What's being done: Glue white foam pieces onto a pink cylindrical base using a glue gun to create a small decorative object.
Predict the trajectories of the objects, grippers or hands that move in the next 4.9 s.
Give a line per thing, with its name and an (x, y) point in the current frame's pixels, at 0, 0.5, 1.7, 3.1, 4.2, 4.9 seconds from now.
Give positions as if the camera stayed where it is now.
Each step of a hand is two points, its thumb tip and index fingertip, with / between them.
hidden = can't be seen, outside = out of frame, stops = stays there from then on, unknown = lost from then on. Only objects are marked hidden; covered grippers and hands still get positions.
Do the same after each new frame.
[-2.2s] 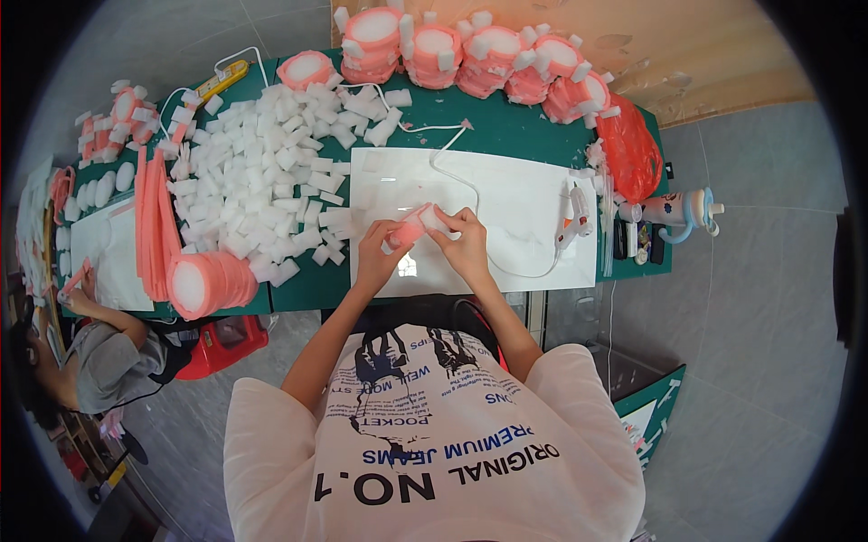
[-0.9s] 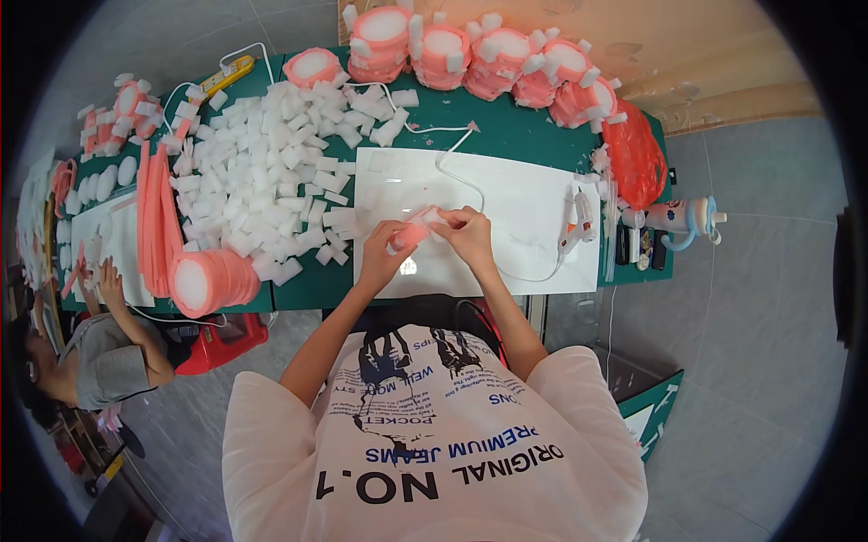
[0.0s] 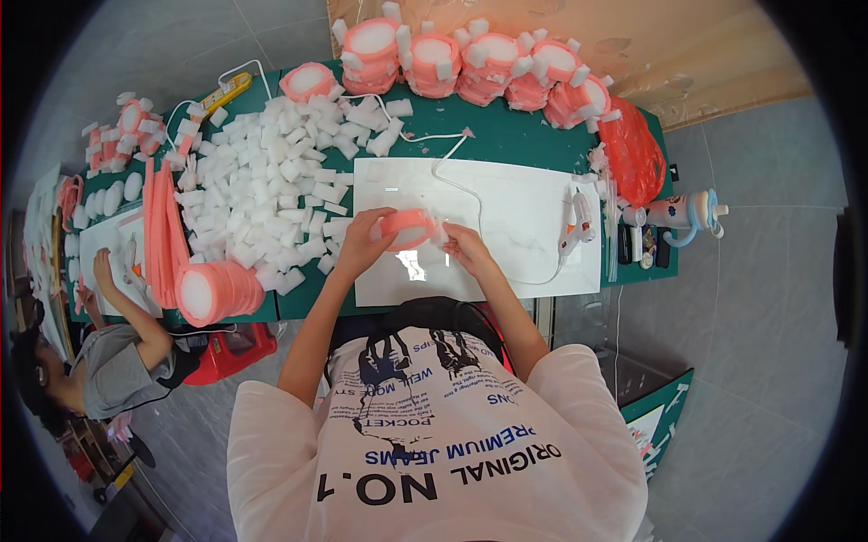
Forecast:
pink foam ring base with white center: (407, 229) (411, 213) (425, 214) (418, 224) (420, 219) (420, 216)
long translucent glue stick: hidden hidden hidden (603, 226) (626, 289) (581, 281)
small white foam piece: (439, 234) (417, 229) (432, 213) (422, 224) (424, 220) (425, 216)
left hand: (392, 234)/(393, 212) (398, 221)/(411, 203) (408, 227)/(414, 206) stops
right hand: (444, 225)/(438, 227) (420, 224)/(417, 219) (442, 225)/(440, 208) (601, 258)/(603, 252) (644, 315)/(646, 316) (591, 323)/(593, 321)

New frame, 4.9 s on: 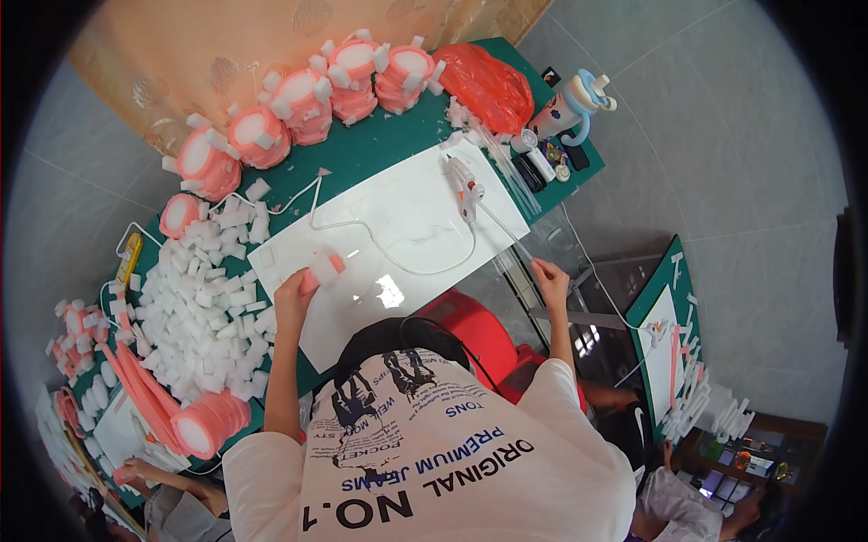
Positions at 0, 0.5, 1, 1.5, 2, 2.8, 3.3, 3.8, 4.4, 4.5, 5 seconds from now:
long translucent glue stick: (506, 232) (508, 230) (507, 228) (506, 225) (505, 226) (498, 223) (487, 218) (503, 246) stops
right hand: (535, 265)/(536, 261) (536, 264)/(540, 260) (535, 265)/(542, 260) (532, 257)/(531, 260) (526, 251)/(523, 257) (511, 248)/(510, 247) (471, 214)/(468, 201) (342, 267)/(326, 254) (340, 264)/(324, 258) (339, 264)/(324, 258) (343, 265)/(338, 261)

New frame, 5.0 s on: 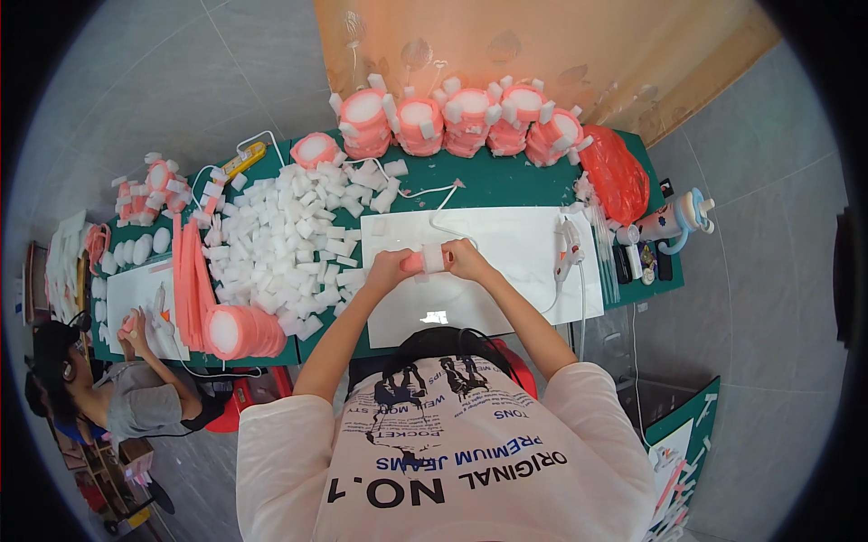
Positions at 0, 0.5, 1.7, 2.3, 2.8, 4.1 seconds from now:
pink foam ring base with white center: (426, 260) (422, 262) (406, 258) (425, 262) (428, 255) (426, 251)
white glue gun with orange trigger: (567, 247) (567, 247) (570, 240) (553, 252) (478, 266) (479, 267)
long translucent glue stick: (583, 312) (583, 312) (585, 292) (592, 314) (572, 297) (571, 296)
small white foam piece: (433, 257) (428, 260) (437, 248) (451, 259) (453, 248) (453, 244)
left hand: (418, 271)/(412, 260) (416, 272)/(406, 265) (395, 265)/(394, 243) (412, 271)/(419, 244) (425, 267)/(422, 249) (421, 264)/(416, 247)
right hand: (444, 267)/(441, 261) (444, 266)/(438, 263) (558, 254)/(565, 256) (538, 276)/(536, 262) (477, 291)/(476, 286) (477, 293)/(479, 290)

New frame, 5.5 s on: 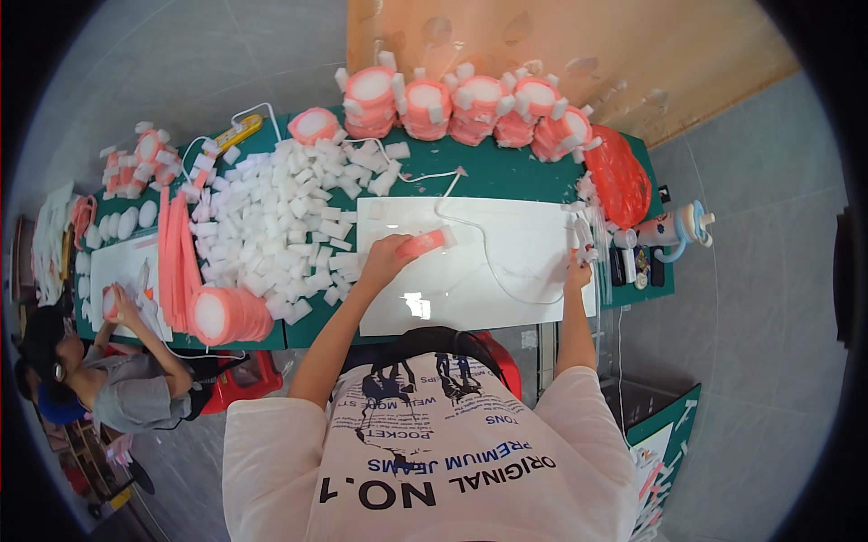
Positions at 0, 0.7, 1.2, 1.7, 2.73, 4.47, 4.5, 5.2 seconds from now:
small white foam piece: hidden hidden hidden hidden hidden (434, 236) (434, 236) (426, 254)
small white foam piece: hidden hidden hidden hidden hidden (425, 224) (425, 224) (405, 235)
left hand: (415, 257)/(410, 240) (421, 256)/(416, 239) (434, 252)/(429, 243) (430, 249)/(431, 241) (423, 254)/(419, 238) (417, 249)/(408, 232) (417, 249)/(408, 232) (412, 261)/(422, 235)
right hand: (568, 252)/(578, 257) (460, 232)/(459, 217) (324, 231)/(323, 228) (332, 226)/(331, 219) (345, 181)/(351, 169) (429, 245)/(427, 223) (428, 245)/(427, 224) (423, 260)/(420, 242)

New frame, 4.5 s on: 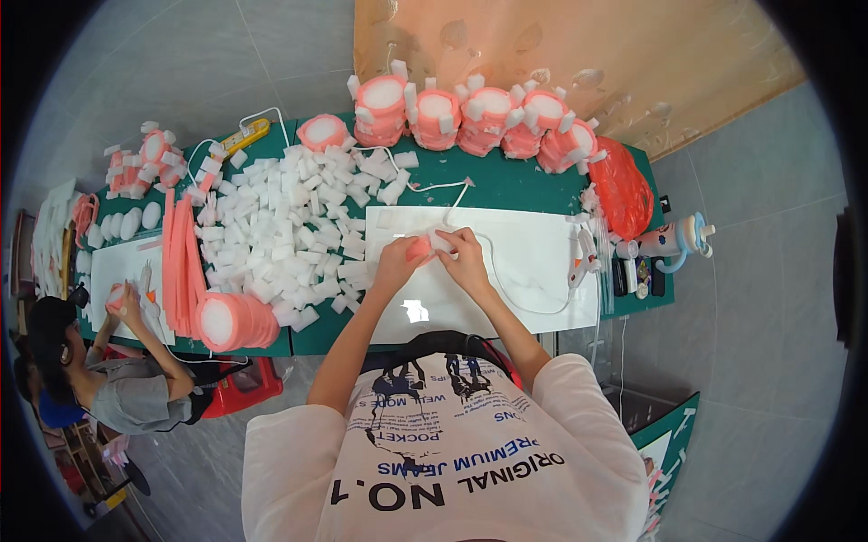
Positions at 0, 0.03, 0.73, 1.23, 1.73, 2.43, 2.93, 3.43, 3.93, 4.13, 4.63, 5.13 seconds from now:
small white foam piece: (443, 245) (444, 245) (436, 263) (437, 265) (441, 263) (444, 259) (441, 251) (441, 254) (436, 256) (434, 253) (434, 256) hidden
small white foam piece: (435, 233) (435, 233) (415, 243) (415, 243) (413, 240) (445, 32) hidden hidden hidden hidden hidden hidden
left hand: (426, 258)/(417, 240) (426, 258)/(417, 240) (421, 269)/(432, 244) (420, 272)/(434, 252) (419, 270)/(438, 254) (418, 269)/(440, 249) (427, 264)/(440, 246) (429, 263)/(439, 241) (424, 266)/(433, 247) (423, 264)/(423, 240) (424, 265)/(420, 245) (424, 268)/(421, 248)
right hand: (438, 254)/(437, 232) (438, 254)/(437, 233) (432, 268)/(430, 250) (434, 272)/(439, 254) (419, 238)/(410, 234) (453, 53)/(458, 23) (380, 211)/(357, 189) (455, 264)/(448, 243) (441, 262)/(435, 238) (440, 264)/(433, 241) (441, 262)/(431, 242) (440, 218)/(444, 201)

